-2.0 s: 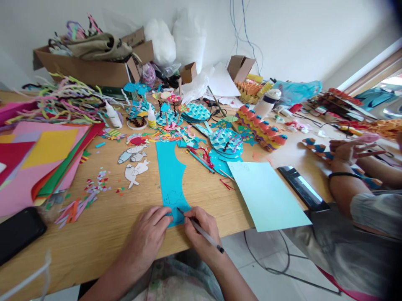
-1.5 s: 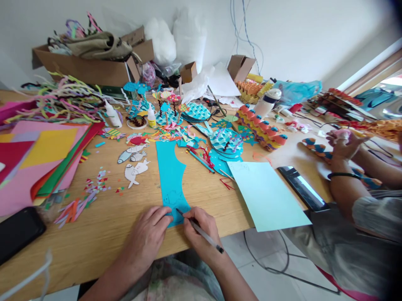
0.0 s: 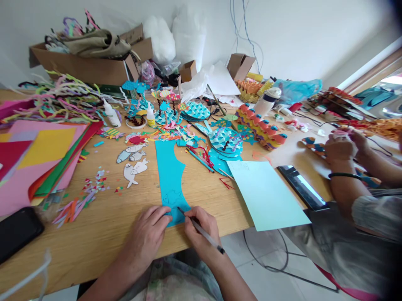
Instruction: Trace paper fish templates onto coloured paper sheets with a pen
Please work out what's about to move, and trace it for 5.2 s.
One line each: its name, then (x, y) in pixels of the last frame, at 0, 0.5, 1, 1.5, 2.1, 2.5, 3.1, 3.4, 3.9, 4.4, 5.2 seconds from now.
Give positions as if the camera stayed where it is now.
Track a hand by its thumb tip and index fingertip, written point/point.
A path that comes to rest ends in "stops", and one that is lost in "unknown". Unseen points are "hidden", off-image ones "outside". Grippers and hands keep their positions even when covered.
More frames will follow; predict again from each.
grey pen with black tip: (201, 230) (201, 230) (201, 231) (201, 231) (202, 232) (197, 234) (219, 234) (219, 272) (209, 266) (212, 229) (207, 211)
left hand: (161, 223)/(173, 222) (160, 223)/(173, 222) (161, 223)/(173, 222) (162, 222)/(173, 222) (161, 222)/(173, 221) (162, 222)/(174, 221) (161, 221)/(173, 221) (150, 219)/(159, 222) (135, 235)/(143, 233) (141, 236)/(149, 240) (151, 214)/(166, 207)
right hand: (188, 218)/(184, 221) (189, 219)/(184, 220) (189, 219)/(185, 221) (189, 219)/(185, 222) (190, 219)/(186, 221) (186, 222)/(181, 223) (203, 223)/(200, 226) (205, 255)/(204, 263) (194, 246)/(186, 246) (202, 214)/(198, 208) (197, 200)/(194, 198)

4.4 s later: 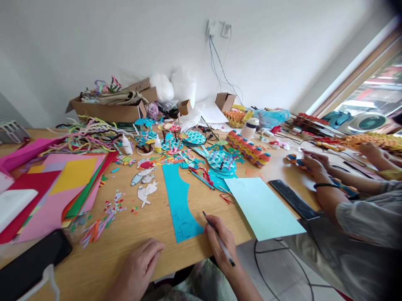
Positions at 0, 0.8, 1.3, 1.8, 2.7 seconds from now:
grey pen with black tip: (219, 239) (213, 224) (211, 217) (212, 223) (218, 229)
left hand: (159, 248)/(165, 253) (164, 231)/(176, 223) (169, 229)/(178, 221) (168, 221)/(176, 222) (160, 235)/(174, 229)
right hand: (209, 226)/(205, 221) (203, 213)/(200, 213) (202, 207)/(197, 207) (202, 212)/(199, 211) (210, 218)/(204, 220)

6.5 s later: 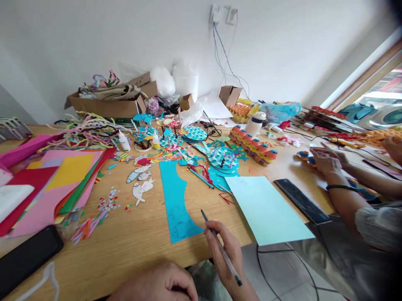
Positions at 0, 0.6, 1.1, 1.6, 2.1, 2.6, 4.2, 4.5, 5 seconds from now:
grey pen with black tip: (221, 247) (216, 247) (211, 242) (202, 238) (201, 240) (214, 236) (347, 288) (299, 230) (269, 210)
turquoise paper strip with curved edge: (175, 201) (175, 201) (175, 201) (175, 201) (177, 201) (175, 204) (283, 253) (270, 210) (258, 197)
left hand: outside (157, 238)/(153, 250) (141, 222)/(143, 214) (157, 228)/(159, 213) (160, 223)/(164, 210) (162, 225)/(170, 211) unknown
right hand: (209, 231)/(205, 227) (207, 233)/(200, 229) (199, 229)/(194, 230) (196, 231)/(191, 225) (195, 230)/(190, 225) (202, 228)/(200, 223) (295, 247)/(303, 241) (277, 214)/(280, 211) (257, 201)/(259, 198)

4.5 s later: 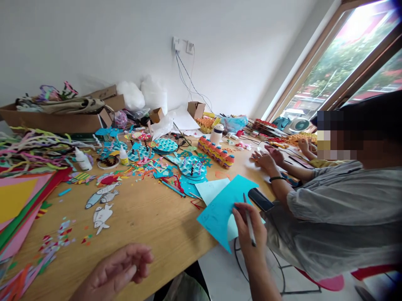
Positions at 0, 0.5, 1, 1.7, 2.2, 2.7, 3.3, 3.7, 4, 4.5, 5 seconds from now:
grey pen with black tip: (249, 220) (231, 207) (182, 230) (111, 222) (115, 222) (114, 222) (115, 220) (113, 221) (114, 222) stops
turquoise paper strip with curved edge: (226, 207) (219, 198) (201, 199) stops
right hand: (234, 210)/(237, 207) (221, 202)/(224, 199) (180, 222)/(176, 221) (131, 217)/(118, 217) (135, 214)/(125, 210) (128, 213)/(125, 212) (128, 214)/(124, 215) (127, 215)/(122, 218) (127, 216)/(122, 219) stops

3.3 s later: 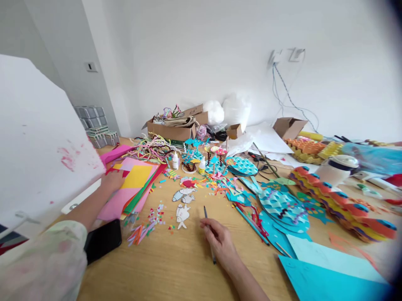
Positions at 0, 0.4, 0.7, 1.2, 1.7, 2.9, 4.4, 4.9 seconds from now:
grey pen with black tip: (210, 235) (210, 236) (209, 237) (208, 238) (207, 238) (213, 244) (171, 217) (171, 217)
red paper sheet: (122, 174) (122, 174) (122, 174) (122, 174) (122, 174) (122, 174) hidden (97, 178)
white power bank: (79, 199) (79, 199) (79, 199) (90, 195) (100, 192) hidden (64, 172) (59, 172)
right hand: (204, 226)/(199, 224) (204, 227)/(198, 227) (203, 228)/(197, 227) (203, 230)/(197, 229) (202, 229)/(196, 229) (211, 234)/(204, 237) unknown

